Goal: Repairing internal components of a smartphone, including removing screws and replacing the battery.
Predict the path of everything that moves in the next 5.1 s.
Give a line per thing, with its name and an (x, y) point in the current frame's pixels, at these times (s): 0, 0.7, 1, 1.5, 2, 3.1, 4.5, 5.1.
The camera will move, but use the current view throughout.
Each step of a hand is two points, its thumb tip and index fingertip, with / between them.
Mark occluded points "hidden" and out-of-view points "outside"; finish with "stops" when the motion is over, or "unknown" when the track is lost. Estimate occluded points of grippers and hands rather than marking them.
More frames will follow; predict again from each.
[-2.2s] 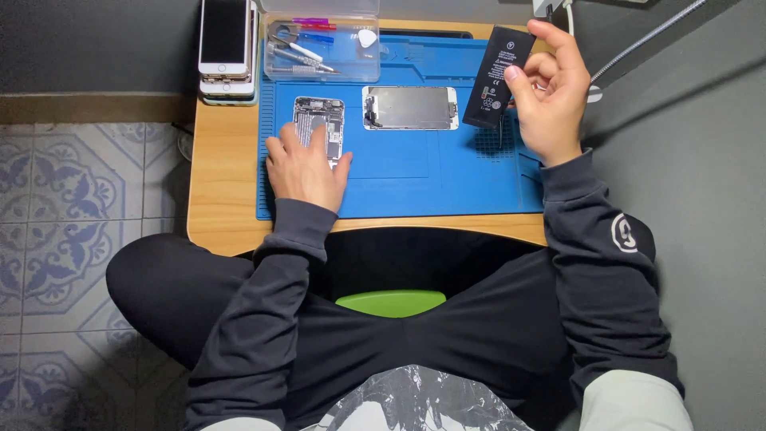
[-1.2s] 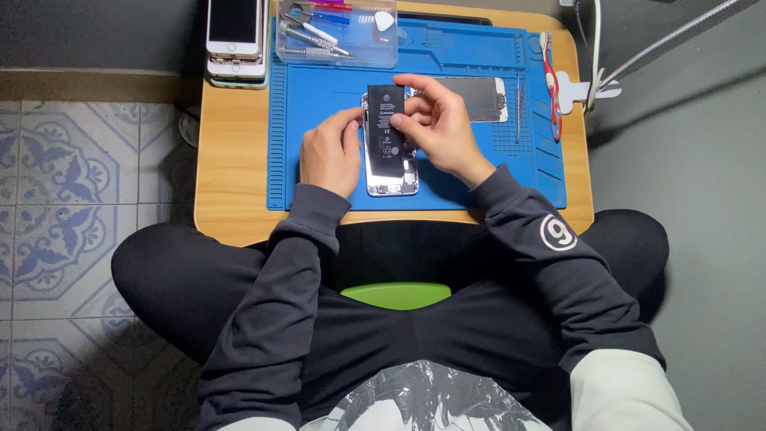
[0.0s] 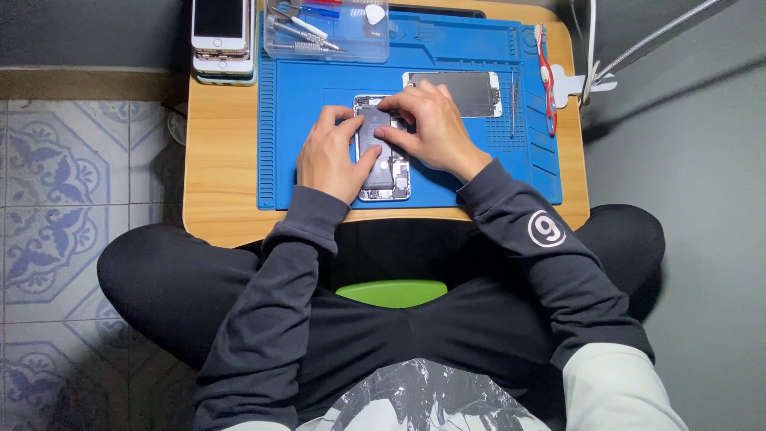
left hand: (376, 146)/(362, 119) (376, 156)/(383, 133) (377, 154)/(387, 135) (380, 160)/(386, 135) (393, 172)/(385, 135) stops
right hand: (375, 132)/(379, 109) (402, 129)/(401, 125) (396, 155)/(399, 153) stops

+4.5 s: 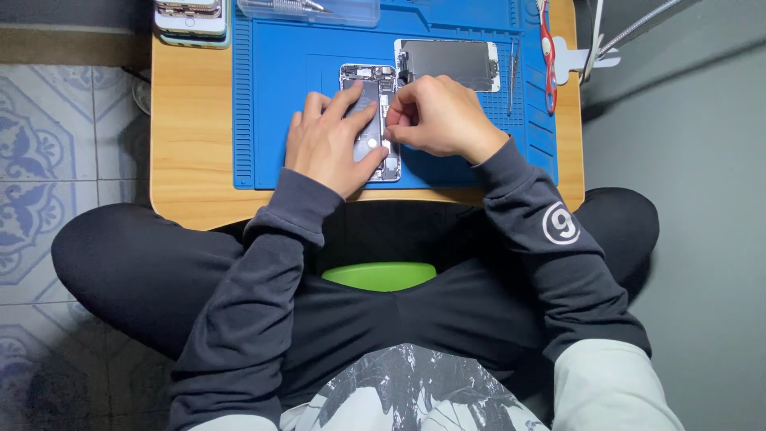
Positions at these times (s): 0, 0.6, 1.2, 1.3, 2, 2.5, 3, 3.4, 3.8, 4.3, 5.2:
left hand: (385, 148)/(375, 106) (386, 151)/(376, 105) (384, 156)/(376, 126) (382, 157)/(379, 137) (382, 150)/(380, 140) (384, 152)/(378, 138) stops
right hand: (390, 130)/(396, 132) (390, 131)/(392, 129) (392, 132)/(394, 129) (390, 132)/(393, 130) (391, 133)/(393, 126) (391, 130)/(390, 127) (395, 132)/(397, 133) (396, 147)/(393, 142) stops

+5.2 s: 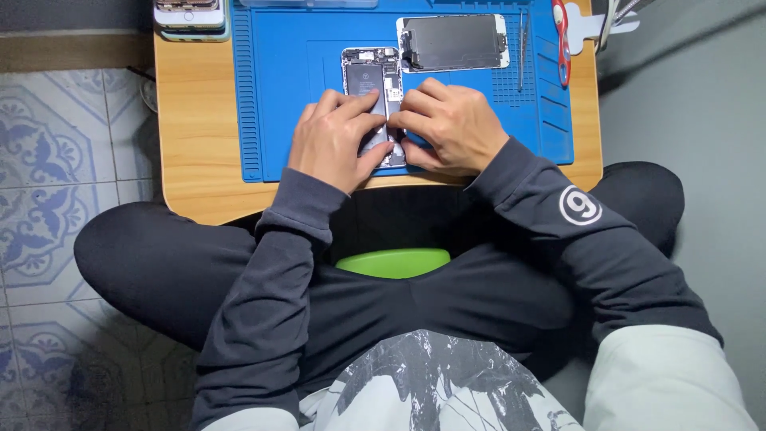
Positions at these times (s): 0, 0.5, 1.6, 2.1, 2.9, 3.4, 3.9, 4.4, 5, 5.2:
open smartphone body: (373, 109) (375, 108) (371, 109) (371, 109) (375, 110) (380, 114) (383, 110) (389, 114) stops
phone screen assembly: (452, 43) (452, 43) (452, 43) (453, 43) (459, 58) (463, 58) (484, 55) (522, 40) (478, 22) (441, 23)
left hand: (390, 141)/(383, 119) (388, 141)/(385, 127) (387, 148)/(380, 111) (386, 132)/(369, 95) (378, 109)/(361, 82) (380, 118)/(369, 72) (390, 157)/(375, 94) (379, 183)/(375, 107) (405, 121)/(389, 61) (416, 79)/(416, 34)
right hand: (400, 136)/(396, 121) (400, 142)/(398, 125) (400, 144)/(400, 126) (455, 75)/(461, 17) (457, 91)/(479, 31) (456, 90)/(489, 43) (504, 65)/(514, 51) (513, 37)/(520, 23) (479, 43)/(476, 37) (443, 40)/(443, 12)

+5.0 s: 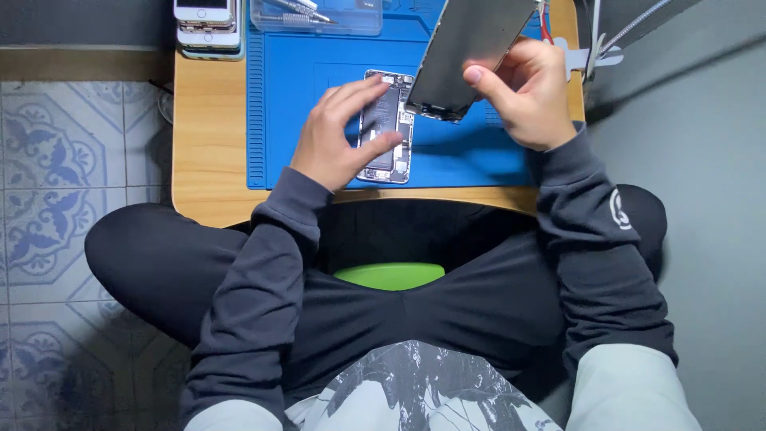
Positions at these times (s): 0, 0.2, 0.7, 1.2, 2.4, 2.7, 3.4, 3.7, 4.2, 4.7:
phone screen assembly: (467, 50) (433, 50) (397, 12) (413, 15) (412, 26) (413, 28) (414, 24) (413, 25) (415, 31) (414, 32)
left hand: (399, 138)/(386, 83) (409, 100)/(411, 60) (395, 51)/(384, 26) (401, 54)/(402, 9) (395, 59)/(394, 44) stops
right hand: (468, 69)/(465, 64) (434, 66)/(435, 41) (415, 73)/(416, 60) (413, 84)/(412, 87) (415, 92)/(410, 91) stops

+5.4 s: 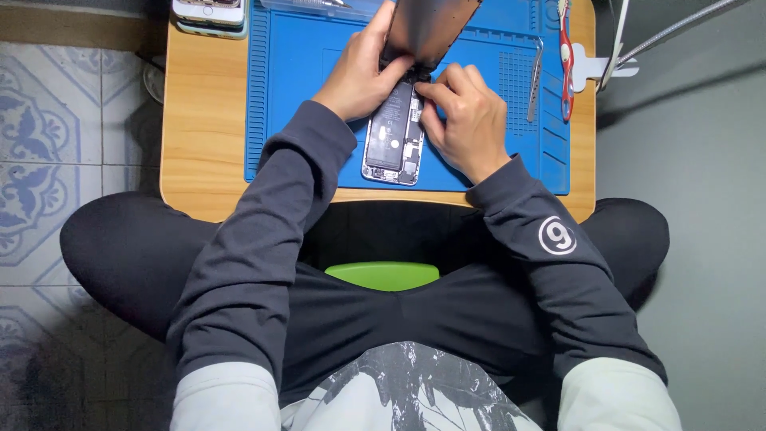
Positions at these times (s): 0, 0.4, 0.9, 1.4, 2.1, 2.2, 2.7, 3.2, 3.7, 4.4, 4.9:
phone screen assembly: (430, 26) (427, 35) (423, 37) (424, 41) (421, 44) (423, 44) (421, 47) (412, 45) (411, 44) (418, 27) (419, 27)
left hand: (411, 56)/(414, 2) (401, 60)/(414, 12) (398, 62)/(409, 11) (402, 63)/(410, 29) (401, 63)/(405, 41) (403, 64)/(407, 44) (406, 64)/(408, 44) (404, 58)/(400, 46) (400, 60)/(396, 41) (417, 66)/(406, 32) (415, 73)/(405, 30)

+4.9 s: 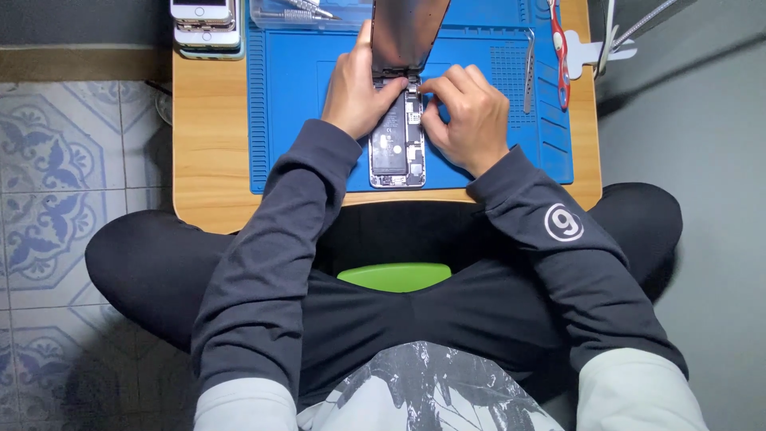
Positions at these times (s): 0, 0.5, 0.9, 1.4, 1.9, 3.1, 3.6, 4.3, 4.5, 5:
right hand: (436, 95)/(428, 93) (428, 98)/(420, 91) (429, 100)/(420, 93) (429, 99)/(418, 95) (430, 98)/(419, 96) (451, 92)/(433, 90) (442, 96)/(425, 95) stops

